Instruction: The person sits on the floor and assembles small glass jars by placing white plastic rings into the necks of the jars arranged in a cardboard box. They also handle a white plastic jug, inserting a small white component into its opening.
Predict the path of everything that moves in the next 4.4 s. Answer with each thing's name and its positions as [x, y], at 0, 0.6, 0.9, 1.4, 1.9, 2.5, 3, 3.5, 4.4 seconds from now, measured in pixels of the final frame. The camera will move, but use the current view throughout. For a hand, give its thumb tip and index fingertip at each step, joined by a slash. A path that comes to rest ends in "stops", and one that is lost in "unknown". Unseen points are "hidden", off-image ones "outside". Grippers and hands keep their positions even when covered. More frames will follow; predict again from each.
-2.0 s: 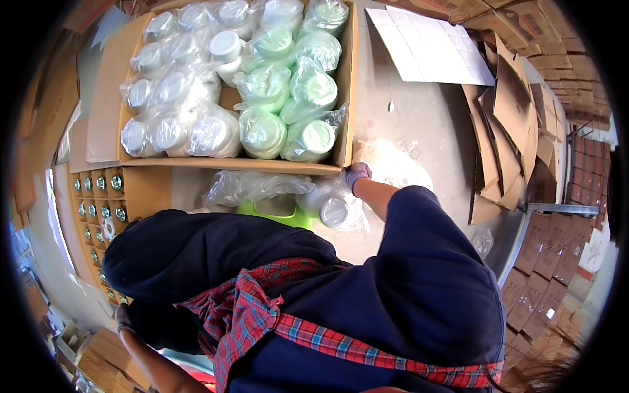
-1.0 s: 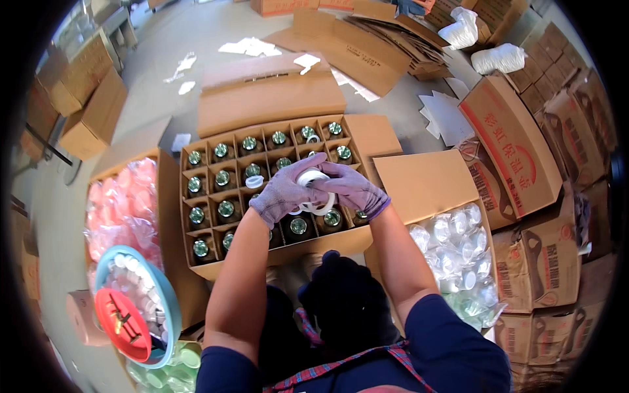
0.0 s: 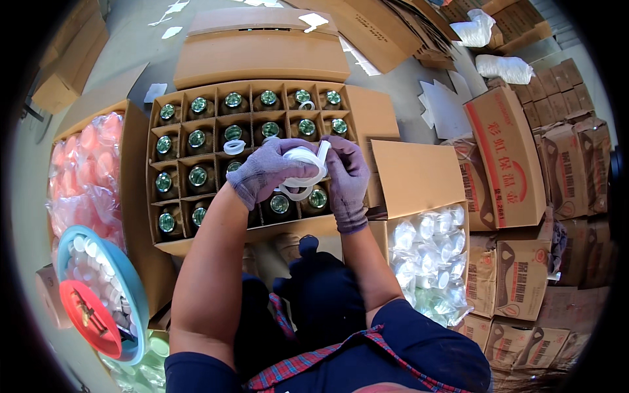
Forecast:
bunch of white plastic rings: [303, 169] [296, 155] [299, 157] [283, 138] [271, 131] [299, 146] [301, 142] [304, 140] [280, 137]
white plastic ring: hidden hidden hidden [332, 149] [319, 196] stops
left hand: [315, 171]/[317, 153] [311, 152]/[306, 139] [310, 159]/[310, 148] [292, 138]/[291, 136] [273, 122]/[276, 120] [306, 147]/[304, 142] [307, 137]/[306, 138] [309, 136]/[309, 137] [284, 136]/[283, 125]
right hand: [331, 153]/[329, 140] [317, 162]/[321, 153] [313, 164]/[321, 160] [339, 158]/[334, 152] [319, 207]/[321, 198] [325, 191]/[325, 175] [358, 186]/[360, 184] [348, 199]/[359, 187] [344, 169]/[345, 165]

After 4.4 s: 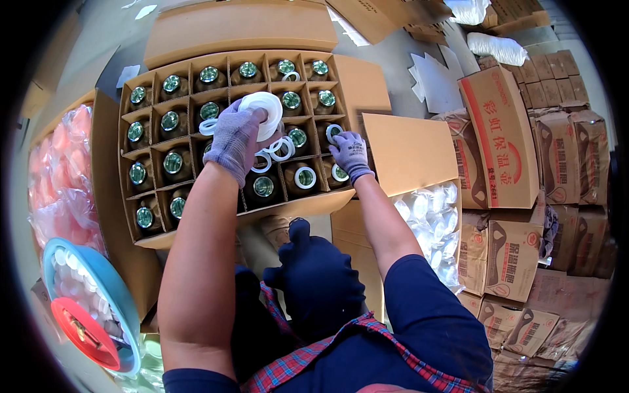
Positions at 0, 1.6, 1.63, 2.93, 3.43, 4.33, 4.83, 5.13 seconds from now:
bunch of white plastic rings: [261, 114] [253, 100] [253, 108] [270, 135] [255, 106] [250, 103] [256, 94] [245, 90]
white plastic ring: hidden hidden hidden hidden [305, 174] [335, 94] [324, 98] hidden
left hand: [267, 113]/[265, 100] [257, 103]/[250, 88] [257, 110]/[253, 93] [293, 135]/[295, 125] [246, 108]/[254, 98] [238, 90]/[245, 84] [251, 80]/[251, 77] [237, 80]/[239, 76]
right hand: [333, 145]/[334, 140] [288, 146]/[290, 140] [291, 141]/[291, 137] [318, 142]/[312, 137] [311, 180]/[312, 172] [334, 100]/[337, 98] [328, 107]/[327, 92] [308, 79]/[309, 68]

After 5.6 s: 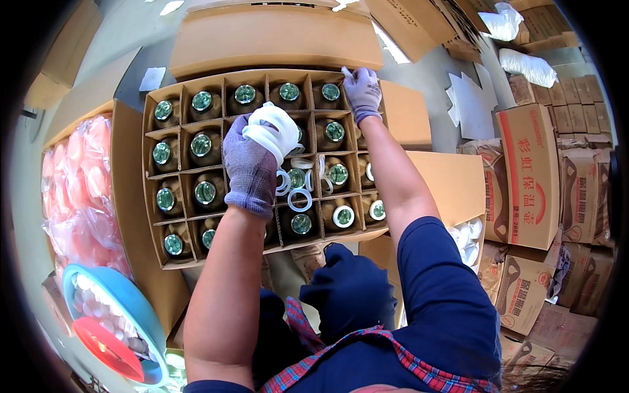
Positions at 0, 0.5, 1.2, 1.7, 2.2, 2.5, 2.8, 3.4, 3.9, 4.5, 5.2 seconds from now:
bunch of white plastic rings: [274, 131] [276, 125] [280, 124] [323, 175] [298, 166] [315, 167] [314, 164] [314, 158] [317, 154] [282, 130] [283, 134]
white plastic ring: [347, 74] [328, 91] stops
white plastic ring: hidden hidden hidden hidden hidden hidden hidden hidden hidden [345, 112] [327, 135]
left hand: [260, 118]/[266, 113] [270, 113]/[269, 108] [277, 116]/[268, 108] [332, 169]/[331, 155] [311, 164]/[322, 153] [314, 155]/[325, 148] [328, 175]/[334, 151] [308, 159]/[303, 147] [308, 151]/[306, 139] [274, 120]/[277, 107] [275, 118]/[275, 105]
right hand: [344, 77]/[349, 77] [335, 101]/[332, 90] [311, 165]/[311, 160] [340, 167]/[344, 160] [362, 169]/[353, 168] [332, 174]/[340, 165] [333, 165]/[336, 164] [376, 93]/[376, 93] [362, 94]/[367, 82] [354, 111]/[355, 105] [330, 138]/[330, 122]

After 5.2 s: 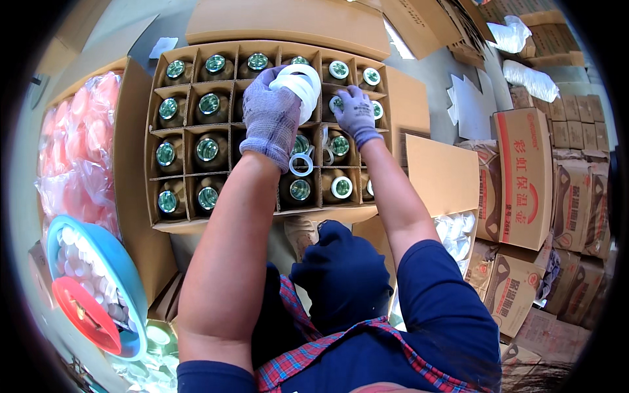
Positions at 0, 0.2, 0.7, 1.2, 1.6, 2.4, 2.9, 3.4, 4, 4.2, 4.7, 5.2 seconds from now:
bunch of white plastic rings: [299, 90] [302, 91] [316, 100] [314, 100] [318, 100] [349, 162] [398, 153] [420, 161] [428, 174] [431, 178] [436, 183] [437, 186]
white plastic ring: [328, 155] [333, 151] [343, 141] [340, 145] [337, 145] hidden hidden [341, 145] stops
white plastic ring: hidden hidden hidden hidden hidden [326, 92] [303, 62] stops
white plastic ring: hidden hidden hidden hidden hidden hidden [297, 114] [297, 114] [299, 96] [299, 90] [301, 90] [295, 104]
left hand: [294, 74]/[295, 65] [293, 77]/[293, 65] [310, 93]/[312, 75] [308, 89]/[309, 76] [313, 88]/[311, 75] [344, 141]/[342, 120] [400, 145]/[388, 100] [410, 149]/[413, 115] [421, 166]/[425, 127] [422, 168]/[426, 129] [423, 173]/[430, 138] [425, 178]/[432, 144]
right hand: [335, 114]/[337, 100] [322, 132]/[330, 130] [346, 134]/[347, 127] [349, 140]/[353, 133] [334, 147]/[333, 133] [330, 90]/[332, 87] [304, 63]/[308, 60] [313, 71]/[307, 58] [297, 101]/[292, 96] [307, 86]/[309, 81] [304, 100]/[306, 97] [301, 110]/[295, 93]

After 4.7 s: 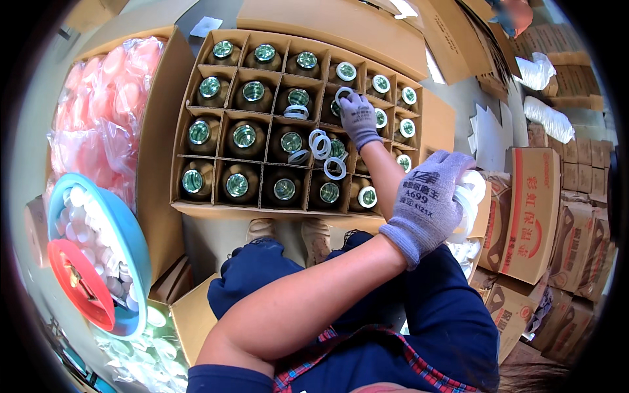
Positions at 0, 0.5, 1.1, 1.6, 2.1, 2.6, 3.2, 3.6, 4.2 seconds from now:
bunch of white plastic rings: [468, 203] [467, 206] [441, 182] [360, 120] [359, 165] [358, 100] [366, 104] [373, 106] [372, 111]
white plastic ring: [344, 96] [335, 108] [339, 106] [339, 106] [339, 106] hidden hidden hidden hidden
white plastic ring: [320, 144] [320, 144] [319, 129] [338, 129] [365, 129] [350, 142] [338, 152] hidden hidden
left hand: [457, 194]/[469, 164] [458, 198]/[468, 169] [432, 163]/[433, 136] [344, 111]/[343, 90] [354, 142]/[356, 117] [347, 89]/[338, 69] [360, 97]/[348, 70] [365, 103]/[352, 71] [365, 102]/[359, 73]
right hand: [343, 106]/[345, 103] [338, 115]/[334, 98] [325, 125]/[326, 115] [353, 141]/[349, 125] [358, 143]/[354, 133] [343, 157]/[345, 148] [341, 142]/[341, 139] [340, 132]/[339, 128] [329, 152]/[325, 133]

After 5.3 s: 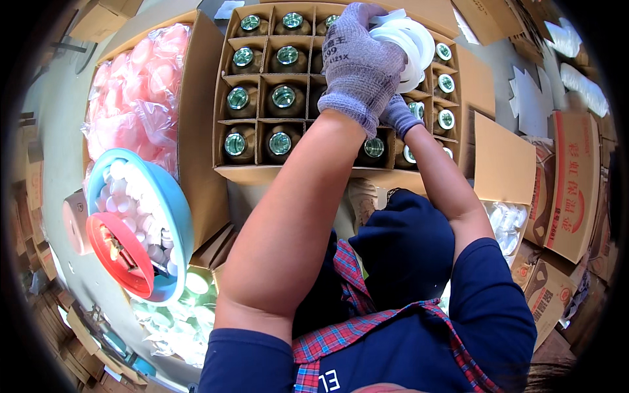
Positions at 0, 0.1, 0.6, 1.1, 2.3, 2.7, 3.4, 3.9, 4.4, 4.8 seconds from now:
bunch of white plastic rings: [406, 52] [400, 51] [407, 51] [404, 52] [377, 35] [384, 29] [373, 26] [331, 25] [310, 25] [317, 23]
left hand: [385, 40]/[383, 18] [383, 40]/[381, 19] [391, 38]/[384, 17] [389, 35]/[379, 18] [371, 16]/[363, 4] [368, 16]/outside [342, 11]/outside [308, 9]/outside [285, 10]/[283, 3] [298, 5]/[293, 0]
right hand: [363, 99]/[361, 92] [363, 103]/[358, 95] [362, 97]/[359, 90] [363, 114]/[361, 108] [369, 152]/[365, 136] [372, 144]/[367, 139] [351, 122]/[349, 115] [347, 107]/[349, 99] [349, 98]/[350, 93] [348, 103]/[345, 94]

